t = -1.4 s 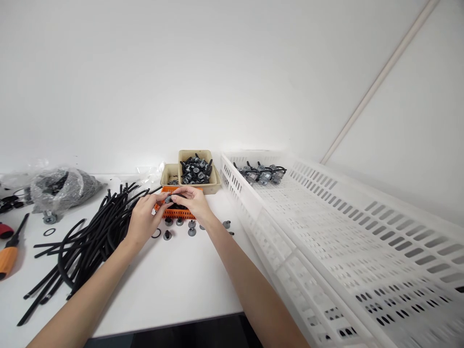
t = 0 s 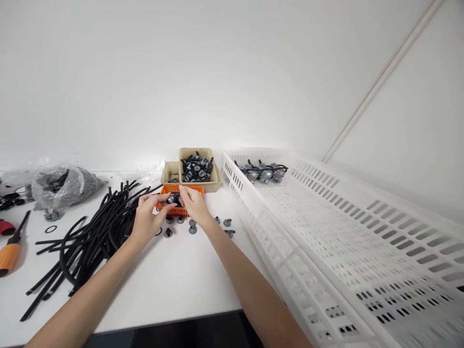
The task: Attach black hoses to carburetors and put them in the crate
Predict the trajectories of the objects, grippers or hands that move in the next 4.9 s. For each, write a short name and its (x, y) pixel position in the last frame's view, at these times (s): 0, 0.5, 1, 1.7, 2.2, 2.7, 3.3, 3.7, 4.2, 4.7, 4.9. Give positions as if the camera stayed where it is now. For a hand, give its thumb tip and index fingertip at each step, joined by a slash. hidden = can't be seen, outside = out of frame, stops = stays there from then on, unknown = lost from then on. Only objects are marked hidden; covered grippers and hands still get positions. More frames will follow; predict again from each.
short black hose: (177, 196) (176, 196) (175, 195) (174, 190) (167, 189) (169, 193) (169, 193) (168, 193) (165, 190) stops
left hand: (172, 203)/(171, 198) (171, 204)/(170, 198) (172, 205)/(171, 200) (171, 204)/(165, 204) (164, 201)/(160, 200) (165, 204)/(162, 202) (167, 204)/(163, 205) (165, 203)/(161, 202) (163, 201)/(160, 201) (166, 200)/(163, 195) (167, 200)/(162, 197)
right hand: (181, 185)/(183, 201) (178, 186)/(182, 202) (177, 188)/(181, 205) (168, 192)/(173, 199) (161, 209)/(168, 197) (162, 209)/(170, 200) (164, 209)/(170, 202) (163, 209)/(169, 199) (161, 208)/(168, 197) (167, 203)/(174, 193) (165, 205)/(173, 193)

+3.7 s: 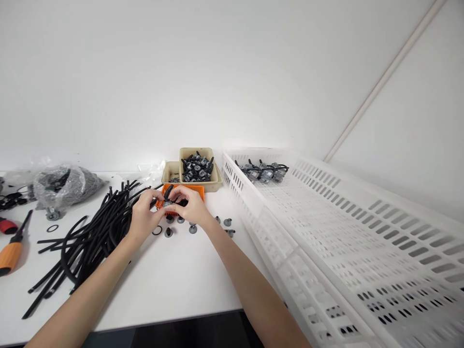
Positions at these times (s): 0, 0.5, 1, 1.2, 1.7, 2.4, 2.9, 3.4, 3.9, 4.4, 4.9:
short black hose: (168, 192) (165, 189) (169, 189) (168, 189) (168, 192) (169, 194) (170, 191) (171, 191) (169, 189) (175, 189) (179, 188)
right hand: (163, 208)/(169, 199) (161, 208)/(167, 197) (167, 202)/(174, 193) (165, 204)/(173, 193) (165, 208)/(172, 195) (167, 209)/(173, 198) (164, 207)/(173, 195) (164, 207)/(175, 197) (168, 197)/(173, 188) (171, 197)/(175, 180) (174, 193)/(178, 180)

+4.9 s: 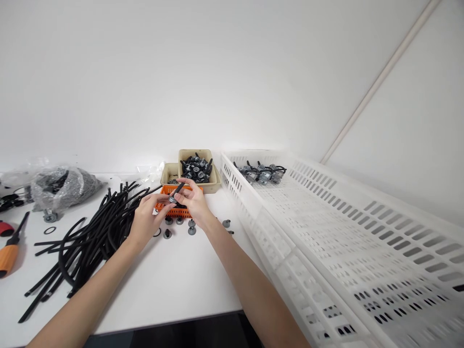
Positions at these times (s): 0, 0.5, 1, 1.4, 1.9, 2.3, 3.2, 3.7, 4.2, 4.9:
grey metal carburetor cap: (172, 199) (166, 195) (166, 194) (168, 195) (170, 196) (170, 196) (172, 202) (170, 224) (178, 230) (180, 232)
left hand: (171, 204)/(168, 199) (167, 200)/(165, 193) (164, 198)/(166, 190) (164, 199)/(169, 191) (166, 200)/(171, 191) (166, 201)/(172, 193) (174, 205)/(174, 202) (182, 227)/(182, 226) (179, 231)/(179, 230) (183, 241)/(184, 228)
right hand: (172, 194)/(177, 181) (173, 193)/(176, 180) (171, 195)/(168, 193) (170, 195)/(168, 195) (172, 188)/(174, 203) (171, 189)/(174, 202) (170, 195)/(169, 196) (184, 182)/(179, 190) stops

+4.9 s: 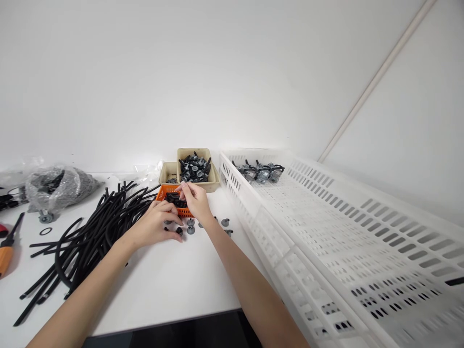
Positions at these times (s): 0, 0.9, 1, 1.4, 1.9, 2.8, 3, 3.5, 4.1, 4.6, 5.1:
short black hose: (181, 190) hidden hidden hidden hidden (180, 180) (177, 180) (173, 190) (167, 196) stops
grey metal carburetor cap: (191, 229) (191, 230) (191, 232) (187, 222) (170, 212) (160, 197) (158, 195) (162, 198) (156, 199) (159, 198) (160, 196)
left hand: (183, 240)/(184, 228) (192, 229)/(193, 228) (192, 227)/(194, 229) (182, 215)/(185, 214) (166, 201)/(165, 201) (167, 197)/(161, 193) (165, 195)/(161, 196) (167, 198)/(164, 195) (162, 197)/(159, 195) stops
right hand: (183, 182)/(177, 192) (186, 183)/(181, 194) (184, 186)/(183, 199) (183, 191)/(186, 201) (180, 193)/(183, 201) (184, 183)/(182, 178) (181, 184)/(178, 181) (179, 188)/(174, 187) (165, 198)/(170, 196) (170, 192)/(174, 194) (170, 193)/(171, 191)

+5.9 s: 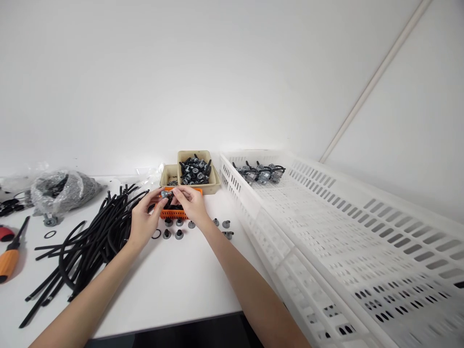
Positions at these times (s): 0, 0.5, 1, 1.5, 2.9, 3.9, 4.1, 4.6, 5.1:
short black hose: (172, 194) (173, 196) (174, 196) (175, 196) (177, 196) (164, 189) (165, 191) stops
grey metal carburetor cap: (165, 194) (167, 196) (168, 198) (168, 199) (169, 202) (164, 204) stops
left hand: (165, 200)/(163, 190) (167, 201)/(166, 193) (169, 203)/(169, 197) (171, 204)/(168, 199) (172, 206)/(167, 198) (162, 204)/(157, 201) (163, 205)/(159, 202) stops
right hand: (173, 190)/(171, 191) (171, 191)/(176, 194) (171, 193)/(175, 198) (170, 193)/(174, 196) (170, 196)/(169, 195) (158, 212)/(164, 197) (159, 212)/(166, 199) stops

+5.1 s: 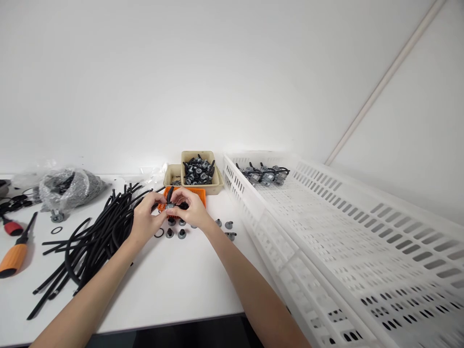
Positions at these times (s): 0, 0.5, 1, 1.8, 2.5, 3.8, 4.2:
short black hose: (170, 194) (169, 192) (171, 191) (169, 188) (172, 191) (179, 190) (181, 193)
grey metal carburetor cap: (170, 206) (167, 204) (167, 203) (169, 199) (170, 201) (168, 198) (171, 197)
left hand: (167, 205)/(165, 205) (166, 204)/(161, 201) (164, 204)/(162, 200) (166, 201)/(164, 195) (163, 203)/(165, 200) (170, 202)/(169, 190) (168, 201)/(170, 190)
right hand: (163, 211)/(171, 201) (162, 212)/(171, 198) (161, 210)/(173, 198) (163, 207)/(173, 193) (162, 210)/(174, 197) (173, 194)/(174, 191) (173, 195)/(172, 194)

